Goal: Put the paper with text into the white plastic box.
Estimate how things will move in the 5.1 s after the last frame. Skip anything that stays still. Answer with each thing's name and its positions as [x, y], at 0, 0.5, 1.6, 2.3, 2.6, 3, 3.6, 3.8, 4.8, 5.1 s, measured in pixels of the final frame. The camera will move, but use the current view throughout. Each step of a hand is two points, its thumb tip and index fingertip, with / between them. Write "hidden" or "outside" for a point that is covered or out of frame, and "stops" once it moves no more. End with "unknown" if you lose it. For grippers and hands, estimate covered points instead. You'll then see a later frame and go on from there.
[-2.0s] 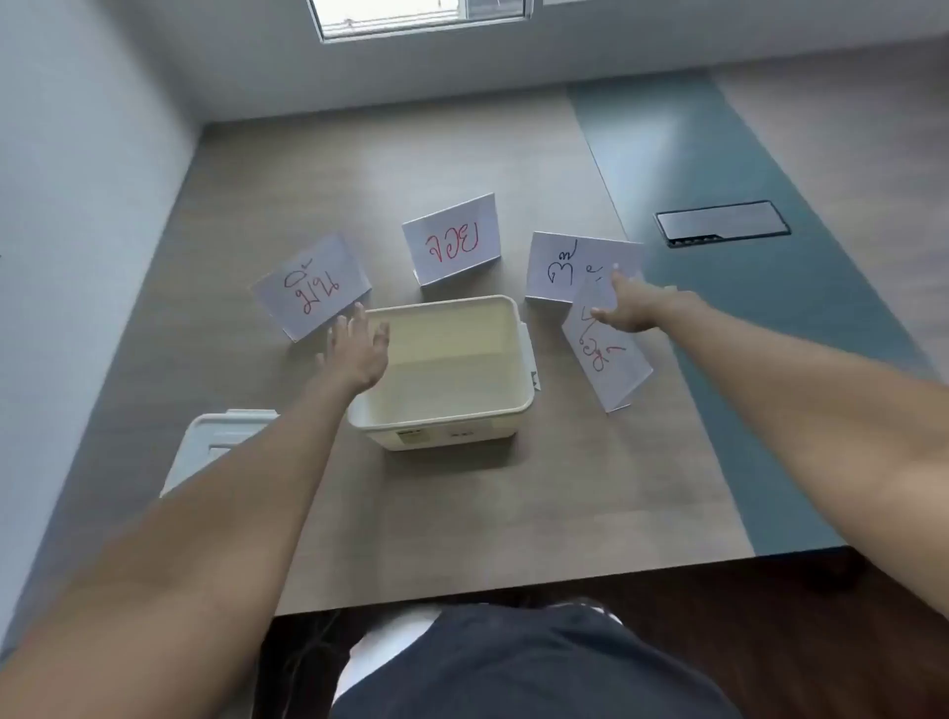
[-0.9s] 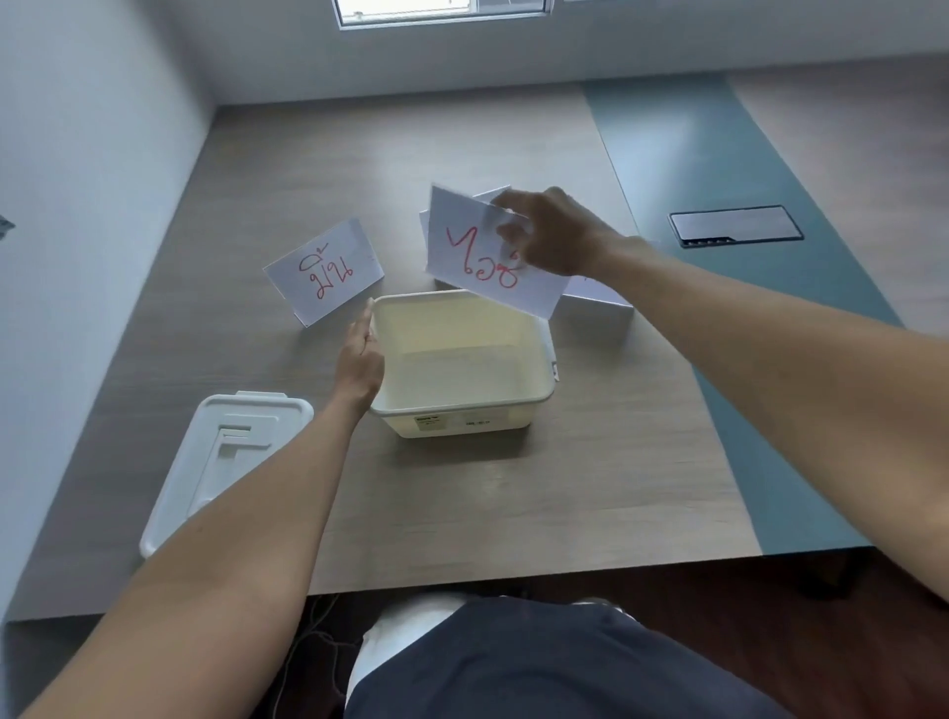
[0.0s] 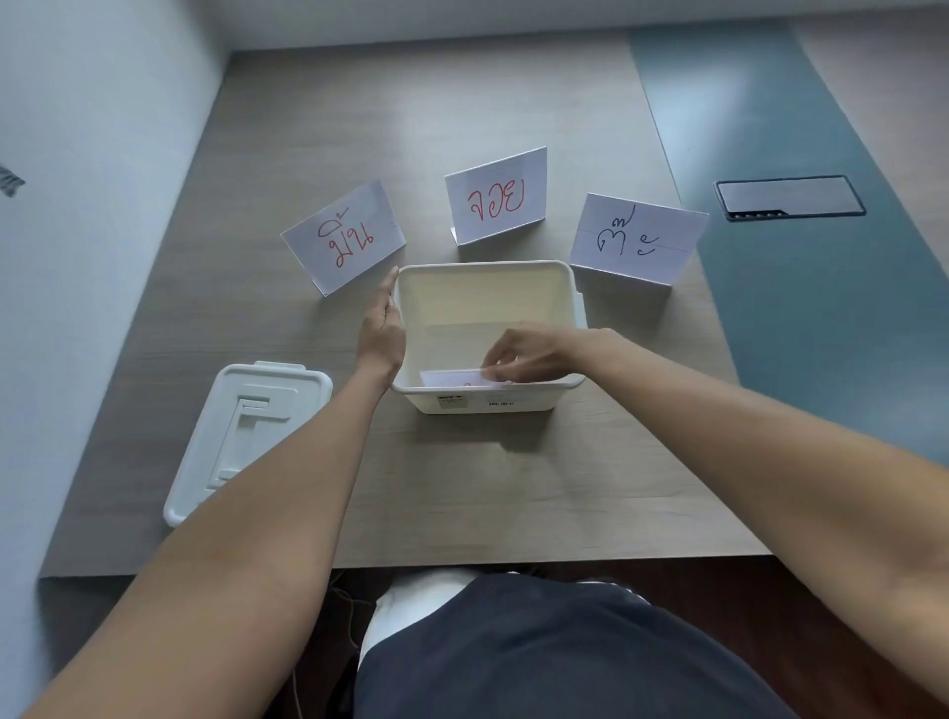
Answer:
white card with black Thai text ต๊ะ: [636, 239] [636, 239] [589, 196] [494, 301] [497, 363] [495, 375] [495, 375] [495, 375] [495, 375] hidden
white card with red Thai text จอย: [498, 196] [498, 196] [498, 196] [498, 196] [498, 196] [498, 196] [492, 189] [496, 192] [471, 279] [486, 352]
right hand: [484, 372]/[500, 390] [560, 218]/[567, 238] [618, 196]/[599, 160] [500, 261]/[469, 248] [490, 345]/[473, 346] [479, 289]/[486, 303] [502, 196]/[488, 156] [509, 195]/[496, 168] [470, 247]/[440, 214] [483, 327]/[462, 323]

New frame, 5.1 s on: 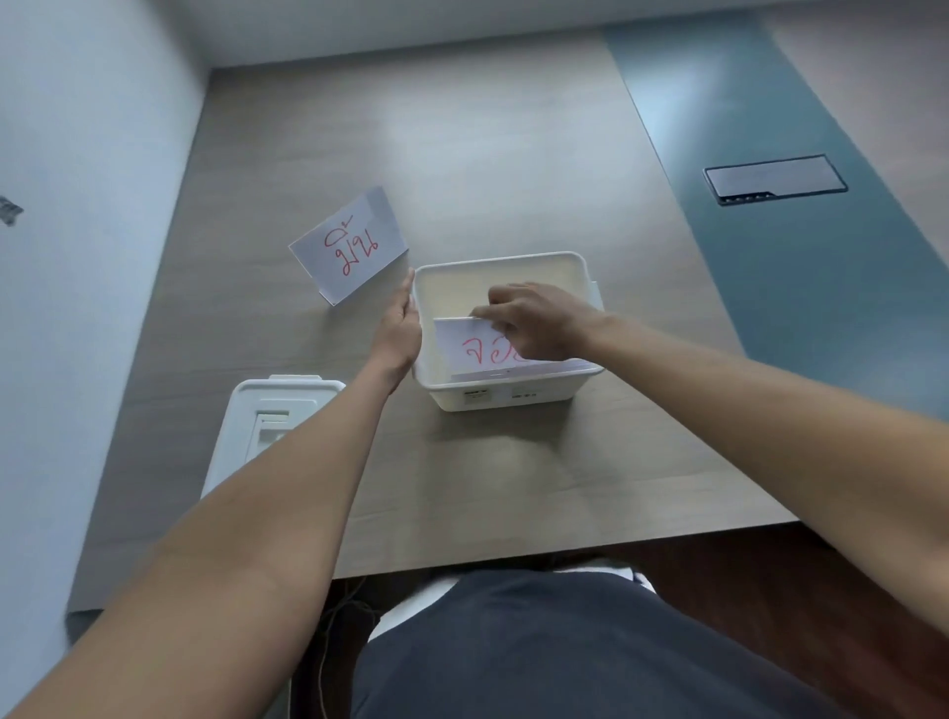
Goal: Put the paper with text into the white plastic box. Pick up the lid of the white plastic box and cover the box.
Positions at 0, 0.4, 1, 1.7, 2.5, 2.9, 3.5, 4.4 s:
white card with red Thai text จอย: [509, 347] [516, 367] [516, 367] [516, 367] [516, 367] [516, 367] hidden hidden
white card with red Thai text มิ้น: [348, 246] [348, 246] [360, 242] [371, 241] [492, 244] [521, 328] [536, 366] [468, 378]
left hand: [413, 297]/[413, 269] [410, 299]/[414, 271] [337, 230]/[329, 212] [347, 228]/[355, 221] [450, 215]/[465, 208] [478, 299]/[496, 289] [491, 340]/[507, 345] [242, 382]/[192, 362]
right hand: [505, 322]/[483, 320] [524, 305]/[521, 305] [585, 287]/[587, 261] [585, 285]/[583, 256] [585, 281]/[584, 255] [582, 280]/[583, 255] [583, 285]/[585, 257] [316, 331]/[302, 289]

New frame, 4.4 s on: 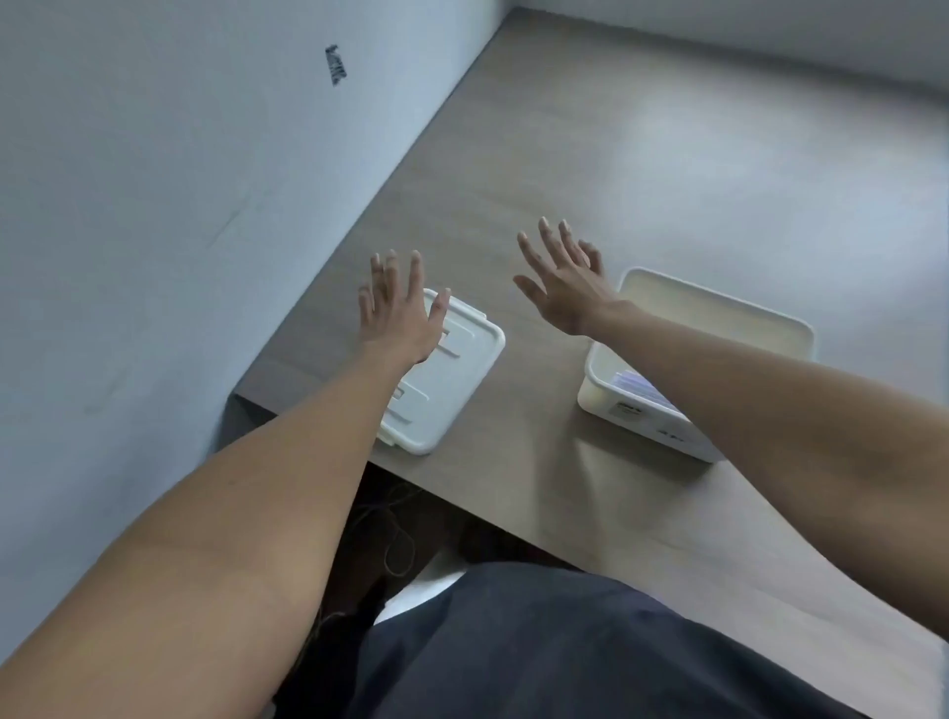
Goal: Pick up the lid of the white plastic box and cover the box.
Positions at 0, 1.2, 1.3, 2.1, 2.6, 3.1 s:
white plastic lid with handle: [426, 371] [415, 361] [414, 348] [651, 257] [712, 352] [714, 356]
left hand: [442, 291]/[411, 254] [341, 376]/[346, 380] [338, 362]/[346, 360] [547, 214]/[540, 212] [599, 310]/[602, 283] [610, 314]/[608, 283]
right hand: [520, 278]/[525, 235] [454, 306]/[475, 316] [459, 293]/[477, 308] [739, 226]/[737, 255] [807, 359]/[814, 360] [806, 369]/[813, 374]

